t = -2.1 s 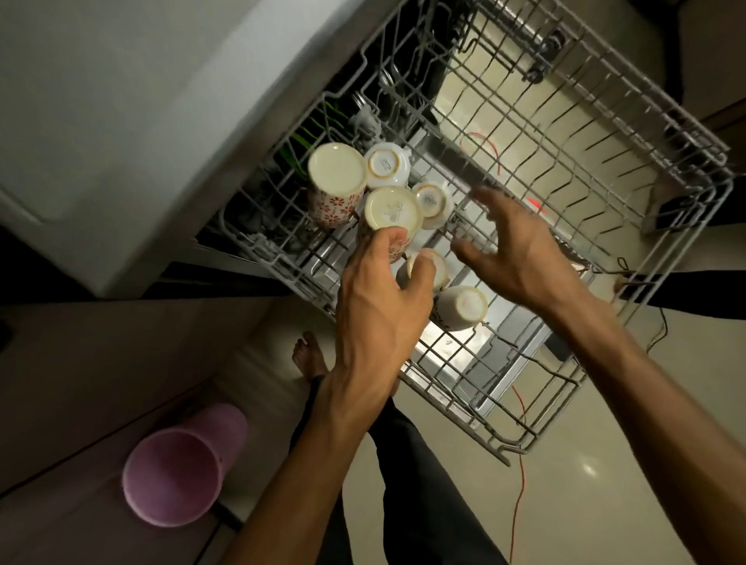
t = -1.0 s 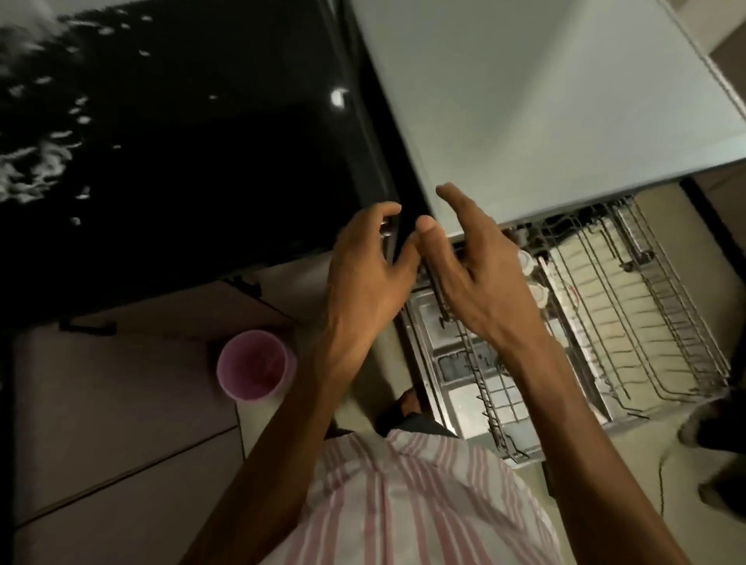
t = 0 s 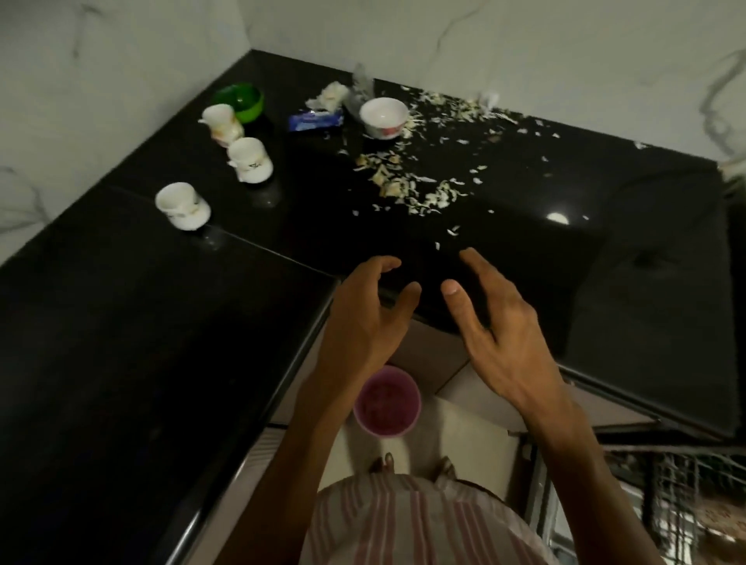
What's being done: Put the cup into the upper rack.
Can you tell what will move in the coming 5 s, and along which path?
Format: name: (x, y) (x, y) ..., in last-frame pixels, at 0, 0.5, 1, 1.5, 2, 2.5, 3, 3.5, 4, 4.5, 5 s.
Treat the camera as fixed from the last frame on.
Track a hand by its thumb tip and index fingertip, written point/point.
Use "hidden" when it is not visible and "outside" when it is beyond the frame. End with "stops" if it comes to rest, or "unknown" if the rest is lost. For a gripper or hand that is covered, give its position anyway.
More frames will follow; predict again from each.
white cup with bird pattern: (183, 206) (183, 206) (183, 206) (182, 204) (187, 207) (203, 215) (296, 240) (401, 279) (455, 320) (476, 358) (617, 429)
white cup with bird pattern: (249, 161) (249, 161) (249, 161) (249, 161) (245, 156) (270, 173) (394, 247) (510, 291) (578, 349) (614, 450) outside
left hand: (413, 283)/(396, 255) (372, 258)/(345, 237) (275, 228)/(252, 215) (210, 206)/(149, 195) (204, 207)/(162, 194) (220, 208)/(178, 198) (312, 231)/(297, 215) (428, 275)/(407, 254) (492, 324)/(464, 298) (508, 371)/(487, 334) (684, 473)/(642, 409)
right hand: (451, 284)/(462, 244) (399, 252)/(397, 220) (308, 222)/(313, 199) (250, 176)/(263, 148) (236, 172)/(254, 138) (254, 183)/(281, 155) (396, 232)/(385, 237) (530, 289)/(498, 276) (616, 344)/(596, 319) (597, 496)/(624, 418) outside

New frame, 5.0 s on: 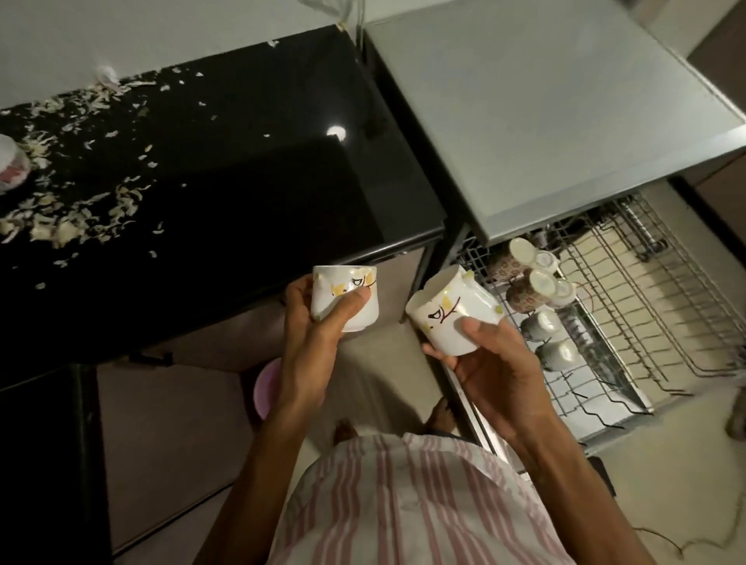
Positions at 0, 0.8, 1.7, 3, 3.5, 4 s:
white cup with bird pattern: (345, 297) (554, 297) (561, 308) (584, 330) (612, 351) (604, 347)
white cup with bird pattern: (455, 311) (657, 326) (589, 314) (585, 321) stops
left hand: (372, 299)/(342, 271) (565, 299)/(532, 286) (574, 322)/(551, 297) (608, 326)/(576, 316) (627, 356)/(605, 330) (603, 346)/(589, 337)
right hand: (470, 329)/(444, 292) (641, 350)/(663, 310) (571, 311)/(597, 309) (581, 354)/(606, 328) (595, 360)/(621, 346) (589, 347)/(606, 340)

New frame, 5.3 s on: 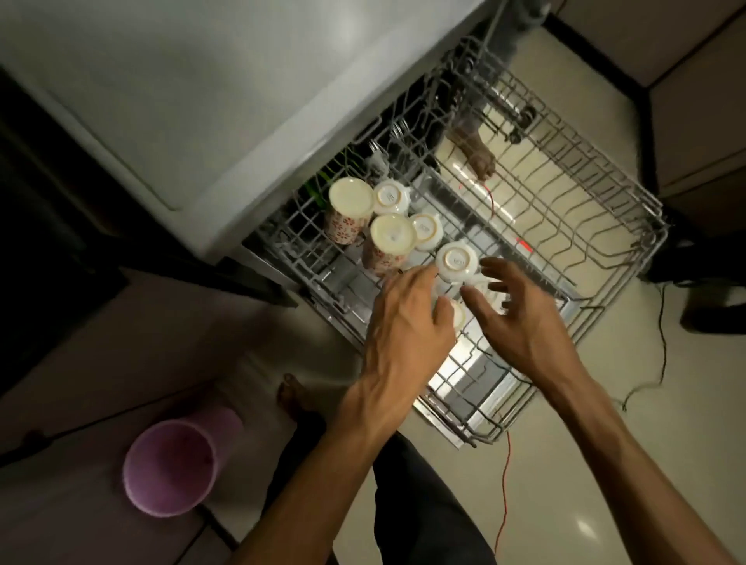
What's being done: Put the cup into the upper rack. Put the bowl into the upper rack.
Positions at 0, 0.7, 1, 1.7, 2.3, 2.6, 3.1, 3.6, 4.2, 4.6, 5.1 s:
left hand: (446, 294)/(437, 260) outside outside unknown
right hand: (467, 285)/(483, 255) outside/(43, 309) outside unknown

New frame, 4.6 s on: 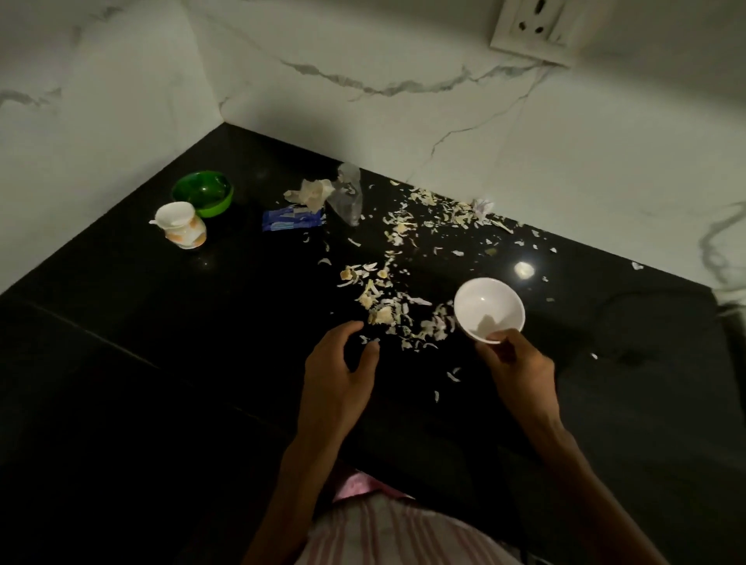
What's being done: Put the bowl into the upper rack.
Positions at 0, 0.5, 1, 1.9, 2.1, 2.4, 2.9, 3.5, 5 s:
white cup with orange pattern: (181, 225) (181, 225) (181, 225) (185, 219) (187, 222) (252, 265) (430, 371) (524, 387) (519, 388)
white floral bowl: (490, 310) (541, 345) stops
left hand: (374, 339)/(360, 315) (413, 349)/(399, 324) (355, 337)/(341, 315) (196, 226)/(165, 195) (200, 228)/(172, 205) (265, 270)/(246, 240) (454, 380)/(432, 328) (458, 376)/(442, 338) (209, 222)/(198, 216)
right hand: (481, 349)/(487, 338) (530, 381)/(537, 372) (447, 376)/(450, 348) (331, 403)/(332, 374) (352, 364)/(350, 360) (352, 369)/(363, 347) (413, 397)/(429, 338) (493, 400)/(532, 368) (420, 428)/(437, 401)

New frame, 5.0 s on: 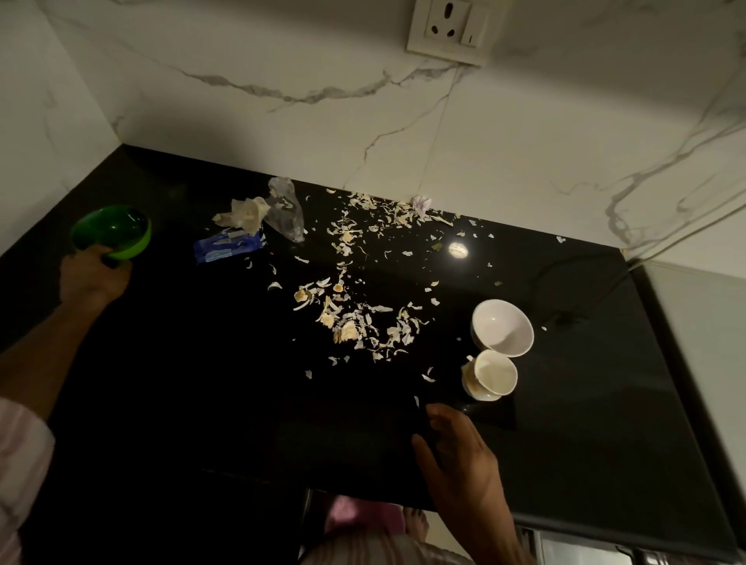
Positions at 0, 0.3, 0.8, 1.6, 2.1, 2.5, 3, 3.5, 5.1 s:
white cup with orange pattern: (490, 376) (490, 376) (490, 376) (490, 376) (495, 373) (535, 426) outside outside outside
green bowl: (112, 233) (129, 244) (342, 300) (583, 406) (575, 400) stops
left hand: (128, 263)/(112, 258) (143, 270)/(128, 268) (335, 347)/(326, 331) (507, 409)/(492, 350) (512, 394)/(486, 347) (563, 452)/(523, 393) outside/(588, 552) outside outside
right hand: (412, 442)/(424, 412) (412, 431)/(422, 401) (439, 409)/(442, 384) (610, 430)/(596, 413) (599, 420)/(588, 407) (636, 455)/(634, 437) outside outside outside

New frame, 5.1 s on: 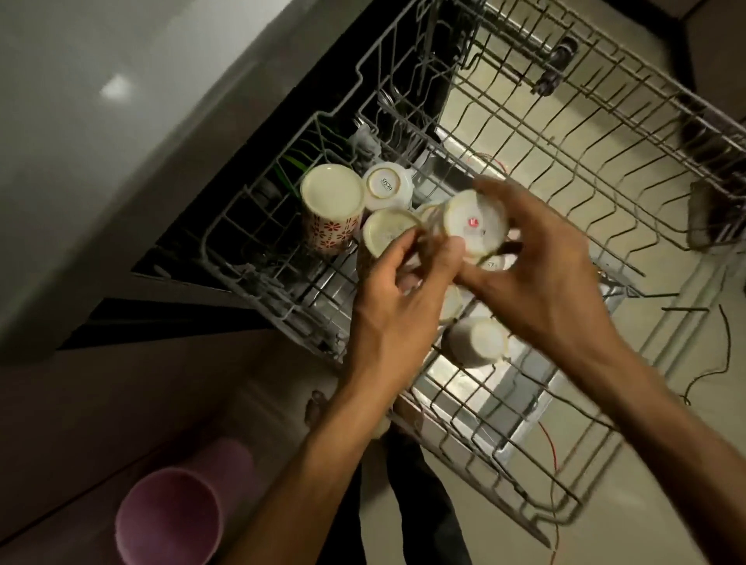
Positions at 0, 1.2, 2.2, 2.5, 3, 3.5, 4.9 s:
white cup with orange pattern: (469, 227) (410, 133) (393, 139) stops
left hand: (458, 242)/(430, 220) (391, 330)/(379, 289) (331, 361)/(315, 305) (188, 475)/(170, 383) unknown
right hand: (437, 243)/(476, 167) (398, 156)/(403, 110) (423, 198)/(418, 126) (313, 413)/(302, 316) unknown

